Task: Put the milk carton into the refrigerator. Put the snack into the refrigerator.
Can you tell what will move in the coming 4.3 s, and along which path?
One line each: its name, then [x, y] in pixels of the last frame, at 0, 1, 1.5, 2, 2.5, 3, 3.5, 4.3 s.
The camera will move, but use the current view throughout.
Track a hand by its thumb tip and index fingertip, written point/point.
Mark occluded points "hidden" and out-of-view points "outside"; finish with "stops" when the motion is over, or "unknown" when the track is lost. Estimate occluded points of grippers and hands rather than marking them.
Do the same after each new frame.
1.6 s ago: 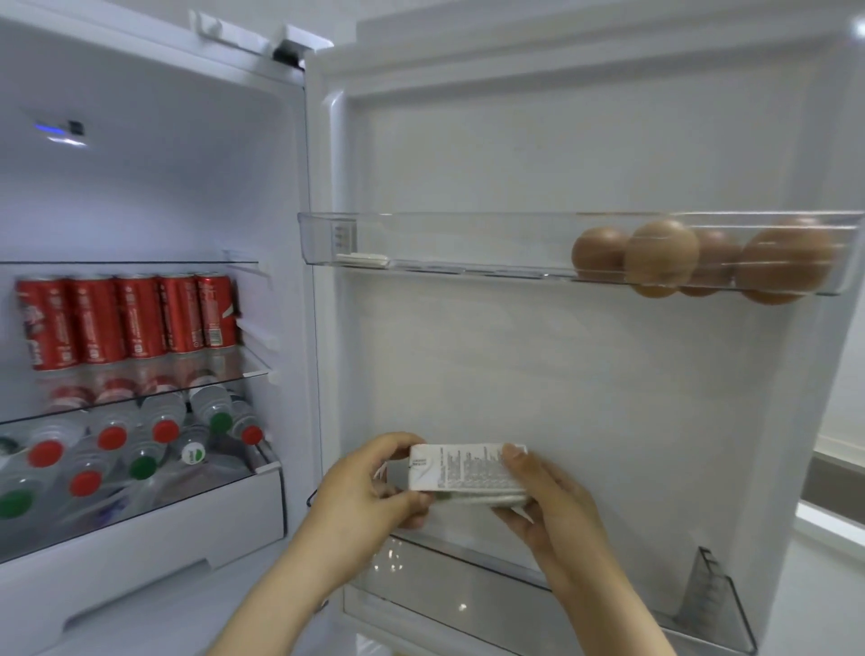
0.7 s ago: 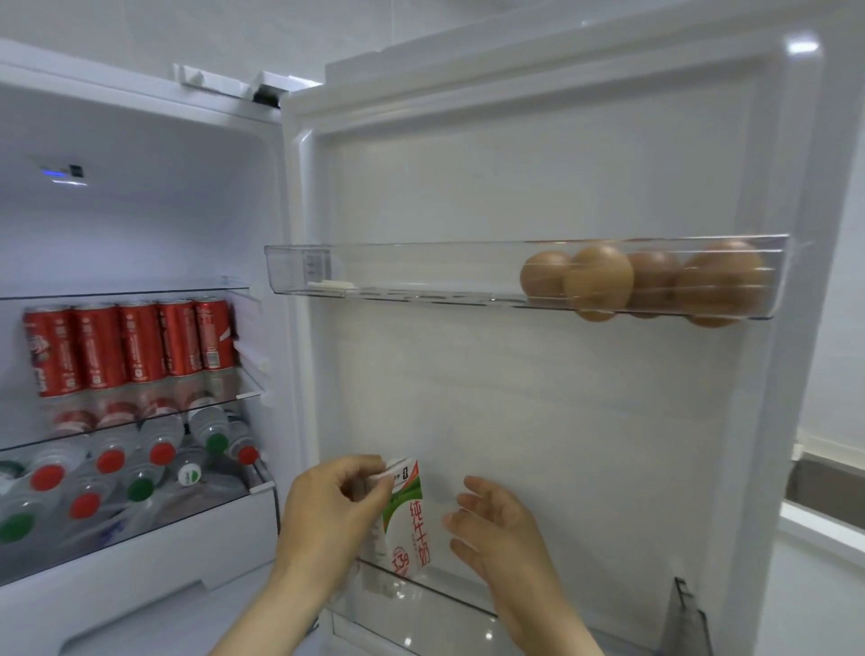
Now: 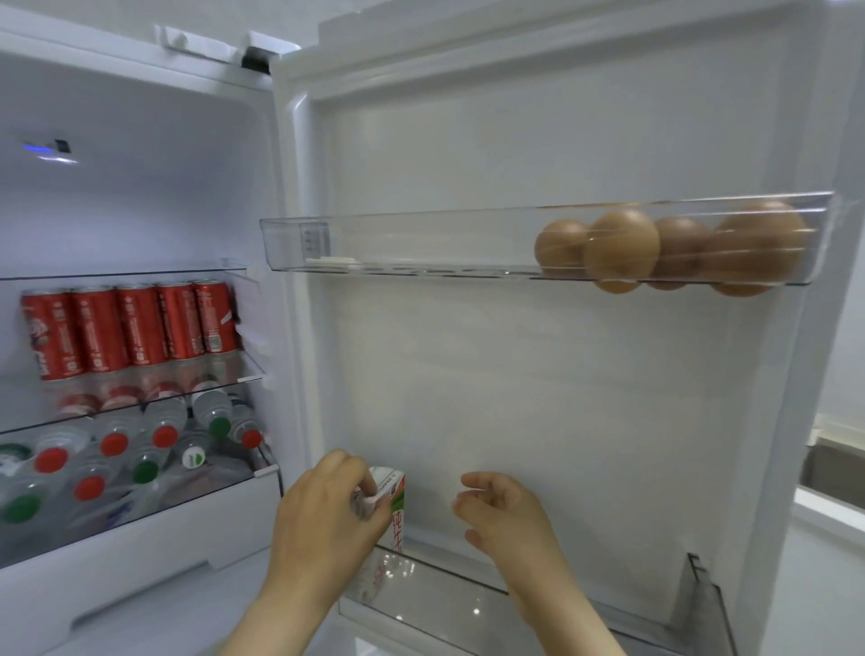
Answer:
white and green milk carton: [383, 525] [362, 517] [328, 518] hidden hidden hidden hidden hidden
left hand: [382, 511]/[371, 504] [387, 486]/[384, 475] [496, 526]/[493, 492] unknown
right hand: [453, 503]/[455, 481] [460, 497]/[460, 464] [575, 562]/[585, 490] unknown

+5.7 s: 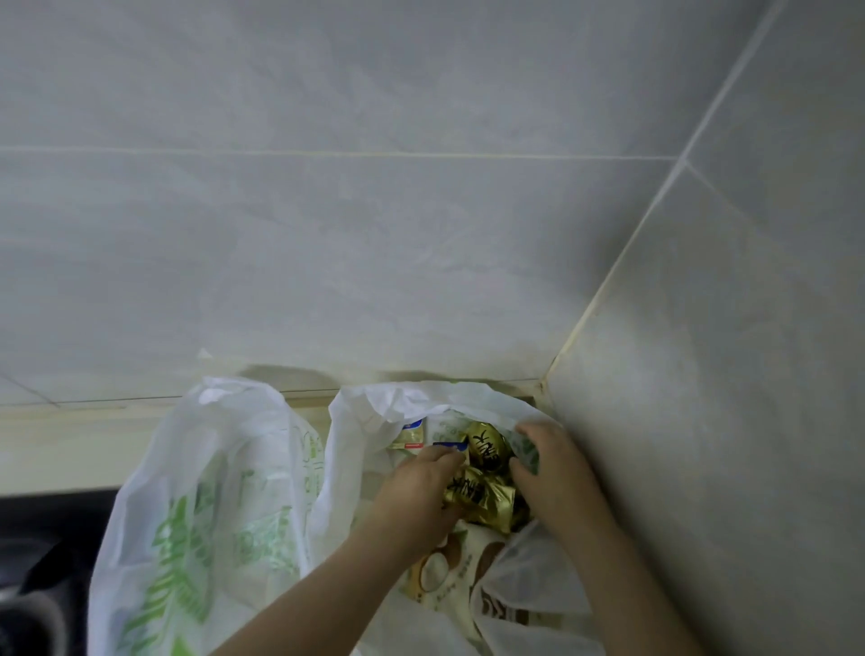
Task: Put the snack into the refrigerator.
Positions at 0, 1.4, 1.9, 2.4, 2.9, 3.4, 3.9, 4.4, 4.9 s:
gold foil-wrapped snack: [477, 494] [438, 516] [424, 512] [374, 475] hidden hidden hidden hidden hidden
gold foil-wrapped snack: [487, 446] [483, 455] [478, 473] [486, 462] [357, 519] hidden hidden hidden hidden
left hand: [465, 500]/[472, 444] [424, 521]/[425, 480] [416, 522]/[422, 474] [373, 511]/[376, 481] unknown
right hand: [512, 455]/[513, 419] [469, 472]/[482, 440] [461, 488]/[480, 449] [467, 480]/[477, 444] [240, 629]/[271, 499] unknown

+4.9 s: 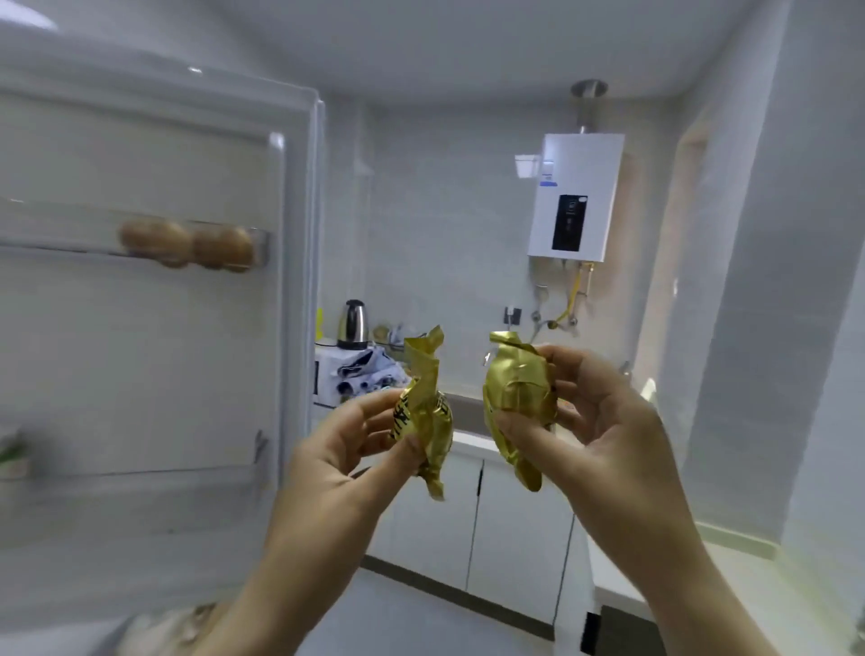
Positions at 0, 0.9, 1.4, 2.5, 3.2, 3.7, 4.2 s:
gold foil-wrapped snack: [423, 415] [171, 386] [172, 410] [183, 477] [166, 501] stops
gold foil-wrapped snack: [518, 399] [249, 376] [233, 385] [224, 436] [222, 482] [209, 488] [209, 488]
left hand: [440, 433]/[428, 393] [179, 406]/[170, 381] [178, 422]/[175, 406] [188, 459]/[175, 457] [180, 469]/[176, 456] [180, 440]/[175, 435] [177, 436]/[173, 430]
right hand: [494, 426]/[518, 361] [238, 396]/[242, 356] [224, 402]/[226, 368] [213, 437]/[225, 412] [216, 456]/[222, 430] [207, 454]/[212, 430] [204, 457]/[212, 435]

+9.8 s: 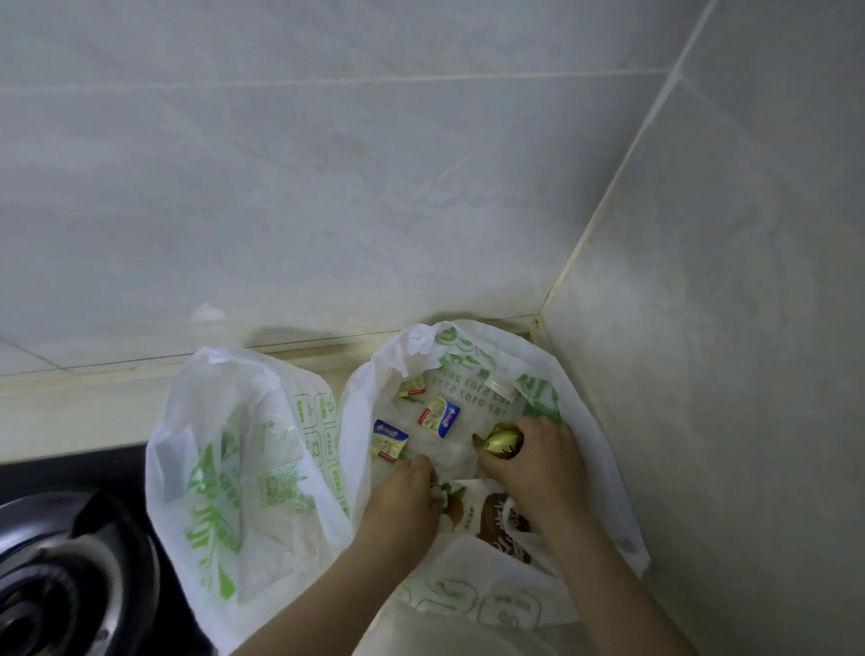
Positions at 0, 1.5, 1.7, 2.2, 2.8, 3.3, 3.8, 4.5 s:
left hand: [441, 478]/[435, 482] outside unknown

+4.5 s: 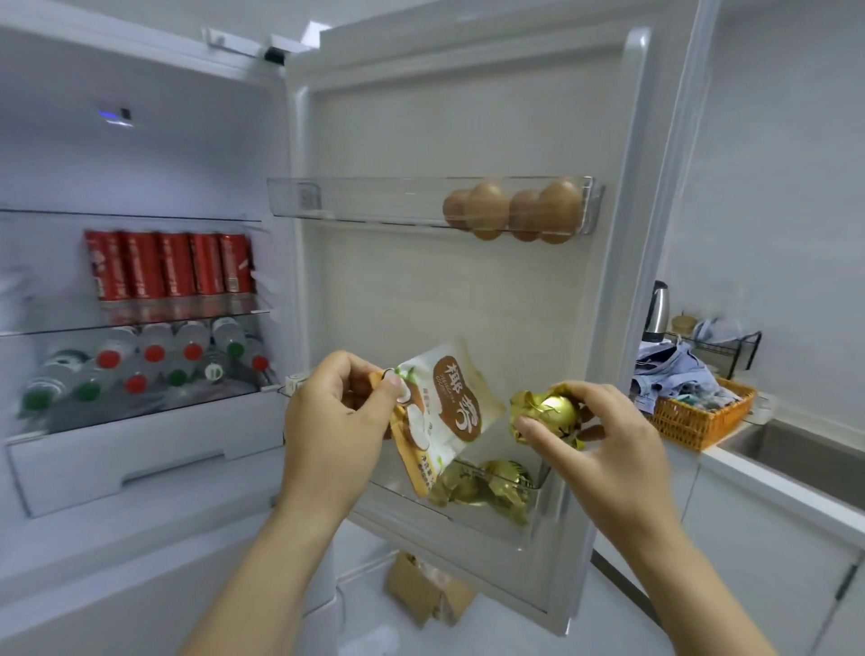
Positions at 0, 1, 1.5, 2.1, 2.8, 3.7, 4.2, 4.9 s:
gold foil-wrapped snack: [549, 417] [465, 459] [457, 464] stops
white and yellow shredded coconut packet: [438, 414] [379, 376] [371, 374] [367, 364] [345, 344] [347, 349] [356, 390] [353, 380]
left hand: [398, 378]/[390, 392] [348, 363]/[334, 373] [328, 373]/[317, 379] [352, 355]/[348, 362] [356, 330]/[343, 329] [348, 338]/[342, 341] [352, 372]/[346, 372] [362, 384]/[351, 367]
right hand: [518, 422]/[543, 401] [447, 424]/[487, 441] [386, 397]/[389, 405] [389, 388]/[391, 380] [423, 388]/[419, 392] [425, 406]/[419, 406] stops

